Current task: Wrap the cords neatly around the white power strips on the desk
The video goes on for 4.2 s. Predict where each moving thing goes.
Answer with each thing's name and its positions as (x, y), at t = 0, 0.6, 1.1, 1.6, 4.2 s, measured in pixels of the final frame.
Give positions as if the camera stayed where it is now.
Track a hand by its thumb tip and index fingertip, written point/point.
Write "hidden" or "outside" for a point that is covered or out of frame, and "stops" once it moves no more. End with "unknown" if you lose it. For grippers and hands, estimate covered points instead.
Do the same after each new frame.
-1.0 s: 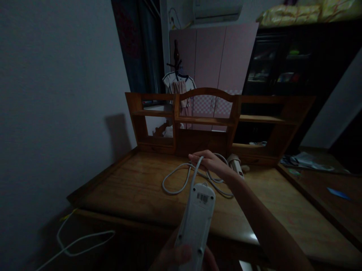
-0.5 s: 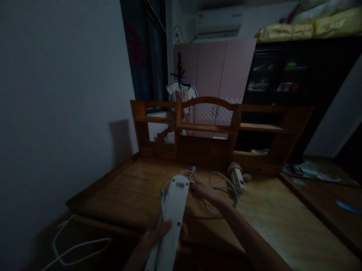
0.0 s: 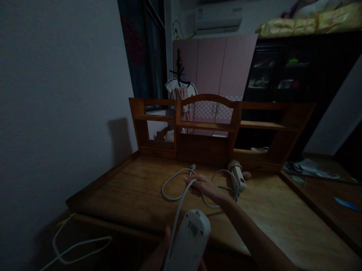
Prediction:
white power strip with cord: (188, 242) (190, 239) (193, 241) (168, 227) (190, 222)
right hand: (186, 178)/(192, 189) (190, 177)/(196, 188) (185, 193)/(189, 203) (185, 195)/(189, 208) (191, 223)/(191, 199)

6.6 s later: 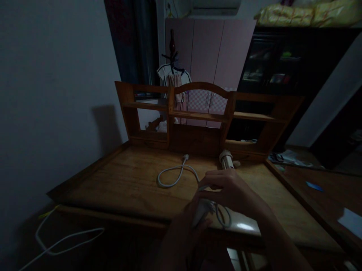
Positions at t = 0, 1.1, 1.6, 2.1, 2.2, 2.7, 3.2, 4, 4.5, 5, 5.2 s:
white power strip with cord: (201, 212) (186, 217) (178, 215) (189, 216) (195, 219) (212, 224) (194, 222) (191, 220) (193, 222) stops
left hand: (206, 218)/(202, 195) (194, 200)/(187, 189) (182, 192)/(182, 195) unknown
right hand: (200, 195)/(201, 192) (195, 187)/(198, 197) (203, 196)/(204, 198) (194, 199)/(197, 199) (190, 200)/(193, 198) (200, 194)/(200, 194) (203, 194)/(202, 199) (195, 200)/(206, 198) (195, 197)/(204, 198) (202, 199)/(192, 182) (209, 199)/(191, 186)

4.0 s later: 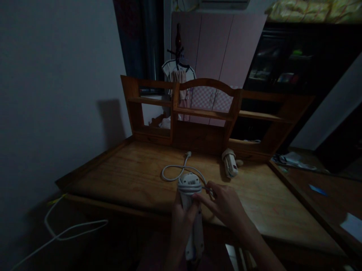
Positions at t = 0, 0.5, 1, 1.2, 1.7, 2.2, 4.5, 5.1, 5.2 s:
white power strip with cord: (192, 215) (194, 217) (195, 216) (195, 217) (198, 216) (201, 204) (206, 208) (170, 198) (164, 196)
left hand: (198, 195)/(191, 188) (195, 195)/(195, 194) (187, 195)/(188, 184) (188, 195)/(189, 185) (196, 198)/(192, 185) (212, 208)/(192, 180) (212, 227)/(197, 196) (182, 192)/(174, 186) (177, 191)/(169, 185)
right hand: (197, 196)/(207, 194) (197, 193)/(206, 195) (204, 195)/(195, 178) (211, 196)/(194, 182) (208, 194)/(197, 182) (211, 185)/(208, 173) (207, 187)/(208, 195) (195, 184)/(195, 187) (194, 183)/(195, 185)

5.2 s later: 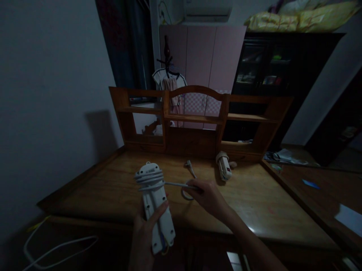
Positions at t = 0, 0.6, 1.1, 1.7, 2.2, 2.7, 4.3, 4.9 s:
white power strip with cord: (156, 208) (171, 206) (184, 203) (186, 204) (184, 214) (183, 215) (194, 207) (224, 241)
left hand: (168, 201)/(162, 195) (182, 205)/(175, 196) (194, 211)/(183, 194) (195, 208)/(178, 190) (191, 208)/(180, 193) (192, 211)/(177, 194) unknown
right hand: (186, 190)/(187, 192) (179, 198)/(192, 194) (187, 196)/(198, 201) (191, 191)/(201, 198) (195, 193)/(197, 188) (196, 194)/(196, 185) (204, 219)/(200, 221) (218, 232)/(213, 215)

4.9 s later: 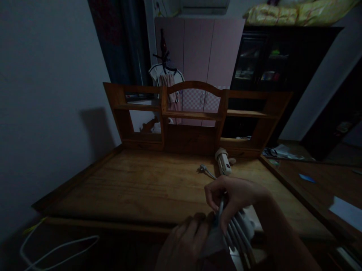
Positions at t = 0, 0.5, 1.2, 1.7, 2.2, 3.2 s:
white power strip with cord: (226, 237) (193, 210) (173, 210) (176, 208) (190, 204) (190, 211)
left hand: (198, 245)/(210, 216) (200, 218)/(180, 198) (178, 198)/(179, 199) (183, 200)/(172, 192) (198, 207)/(180, 191) (197, 203)/(176, 188)

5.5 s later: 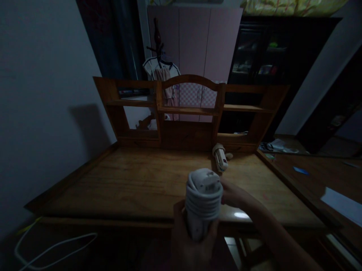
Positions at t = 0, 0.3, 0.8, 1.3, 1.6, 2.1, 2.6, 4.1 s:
white power strip with cord: (201, 209) (189, 211) (178, 202) (174, 198) (208, 209) (262, 256) (237, 239) (193, 210)
left hand: (213, 217)/(190, 203) (196, 200)/(190, 196) (186, 194)/(182, 191) (182, 194)/(176, 188) (206, 226)/(203, 202) (226, 254)/(234, 257) (224, 248)/(215, 219) (181, 201)/(193, 201)
right hand: (207, 188)/(211, 200) (205, 190)/(210, 198) (210, 195)/(214, 200) (215, 210)/(214, 212) (210, 229)/(210, 232) (248, 239)/(237, 234) (220, 213)/(219, 216) (202, 203)/(209, 203)

